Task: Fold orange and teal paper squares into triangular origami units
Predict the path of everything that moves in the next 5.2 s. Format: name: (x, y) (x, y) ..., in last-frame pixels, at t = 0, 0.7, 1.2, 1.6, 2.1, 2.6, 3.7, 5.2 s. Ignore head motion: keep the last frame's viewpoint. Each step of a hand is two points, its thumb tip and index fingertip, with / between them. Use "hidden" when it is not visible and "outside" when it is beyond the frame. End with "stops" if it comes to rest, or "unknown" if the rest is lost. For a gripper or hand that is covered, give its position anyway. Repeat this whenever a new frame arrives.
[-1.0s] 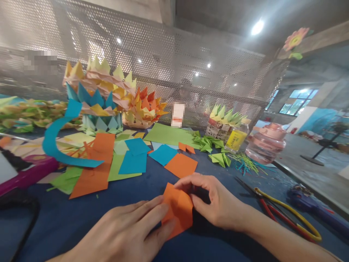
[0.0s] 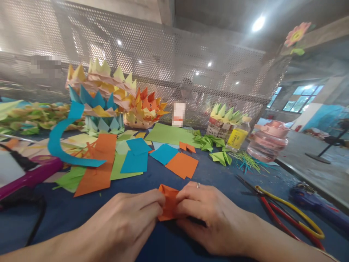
orange paper folded into origami unit: (169, 202) (169, 212) (172, 214) (172, 214) (170, 209) (167, 205) (168, 211) (168, 204)
left hand: (153, 211)/(167, 216) (160, 211)/(160, 221) (164, 214)/(163, 223) (164, 212)/(160, 222) (164, 213)/(165, 228) (147, 239)/(162, 231) outside/(165, 237) (163, 227)/(169, 225)
right hand: (179, 218)/(173, 223) (186, 226)/(170, 233) (199, 228)/(168, 249) (200, 229)/(170, 247) (195, 229)/(165, 241) (195, 232)/(165, 242) (188, 249)/(175, 210) (168, 216)/(177, 187)

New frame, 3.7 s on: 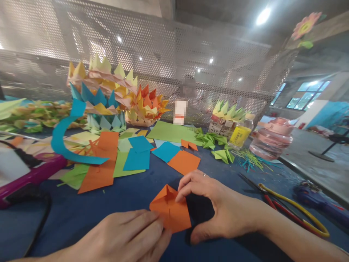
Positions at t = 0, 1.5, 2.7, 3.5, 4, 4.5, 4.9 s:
orange paper folded into origami unit: (171, 208) (170, 202) (185, 208) (180, 201) (181, 201) (180, 196) (180, 198)
left hand: outside/(168, 234) (166, 224)/(171, 222) (156, 200)/(177, 204) (155, 216)/(184, 218) (151, 212)/(178, 219) (147, 218)/(188, 212) (148, 216)/(183, 217)
right hand: (191, 246)/(178, 207) (171, 213)/(179, 185) (190, 187)/(181, 199) (189, 219)/(186, 219) (185, 219)/(189, 221) (186, 204)/(195, 209) (186, 202)/(193, 208)

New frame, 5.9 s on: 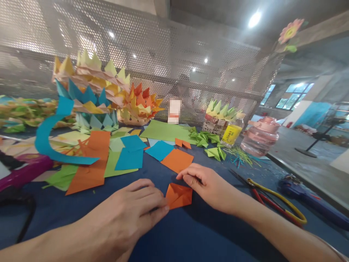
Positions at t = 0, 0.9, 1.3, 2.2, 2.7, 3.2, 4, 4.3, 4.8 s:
orange paper folded into origami unit: (179, 196) (183, 211) (184, 212) (184, 216) stops
left hand: (152, 217)/(177, 217) (140, 220)/(167, 217) (149, 220)/(175, 213) (158, 220)/(169, 219) (160, 222)/(173, 214) (158, 219)/(172, 215) (161, 224)/(176, 212) (160, 220)/(176, 208) (147, 214)/(175, 209)
right hand: (182, 179)/(177, 182) (173, 197)/(174, 198) (177, 202)/(178, 202) (190, 199)/(185, 216) (193, 201)/(186, 219) (193, 201)/(184, 218) (196, 210)/(179, 209) (197, 211)/(194, 216) (198, 227)/(199, 222)

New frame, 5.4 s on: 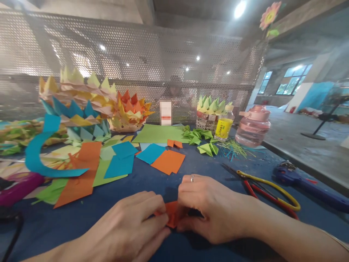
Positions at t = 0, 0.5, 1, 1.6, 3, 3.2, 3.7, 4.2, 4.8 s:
orange paper folded into origami unit: (173, 214) (176, 210) (175, 211) (170, 215) (172, 212) (171, 206) (169, 202) stops
left hand: (166, 220)/(171, 228) (171, 211)/(168, 224) (167, 212)/(166, 224) (168, 212)/(172, 215) (164, 226)/(173, 225) (165, 232)/(178, 223) (144, 216)/(166, 211) (148, 221)/(174, 222) (146, 228)/(174, 225)
right hand: (178, 228)/(186, 221) (181, 222)/(185, 219) (184, 216)/(184, 212) (185, 217)/(184, 209) (180, 213)/(173, 211) (184, 206)/(174, 217) (173, 213)/(165, 217) (176, 214)/(174, 213) (170, 206)/(176, 204)

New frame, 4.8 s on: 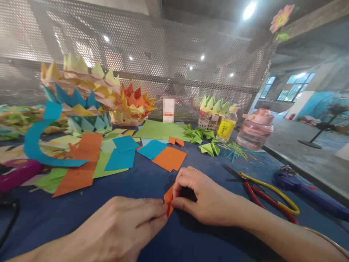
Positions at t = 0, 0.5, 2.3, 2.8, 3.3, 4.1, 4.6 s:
orange paper folded into origami unit: (169, 200) (169, 201) (172, 200) (164, 197) (156, 160) (161, 157) (159, 157)
left hand: (149, 222)/(176, 222) (141, 224)/(175, 218) (152, 261)/(160, 248) (159, 175)/(162, 175) unknown
right hand: (171, 202)/(177, 201) (172, 200)/(177, 202) (179, 191)/(177, 185) (178, 186)/(180, 186) (152, 154)/(155, 156) (159, 155)/(164, 158) (163, 153)/(164, 152)

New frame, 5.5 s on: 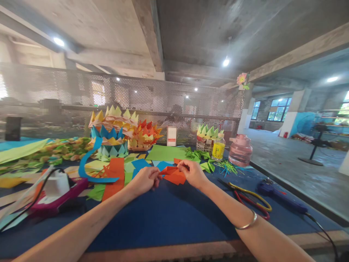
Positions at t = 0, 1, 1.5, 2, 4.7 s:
orange paper folded into origami unit: (168, 171) (168, 171) (169, 173) (189, 154) (185, 161)
flat orange paper square: (177, 178) (177, 178) (177, 178) (177, 178) (163, 175)
right hand: (175, 165)/(176, 164) (174, 166)/(175, 167) (174, 169)/(174, 167) (192, 158)/(193, 157) (176, 174)/(168, 170)

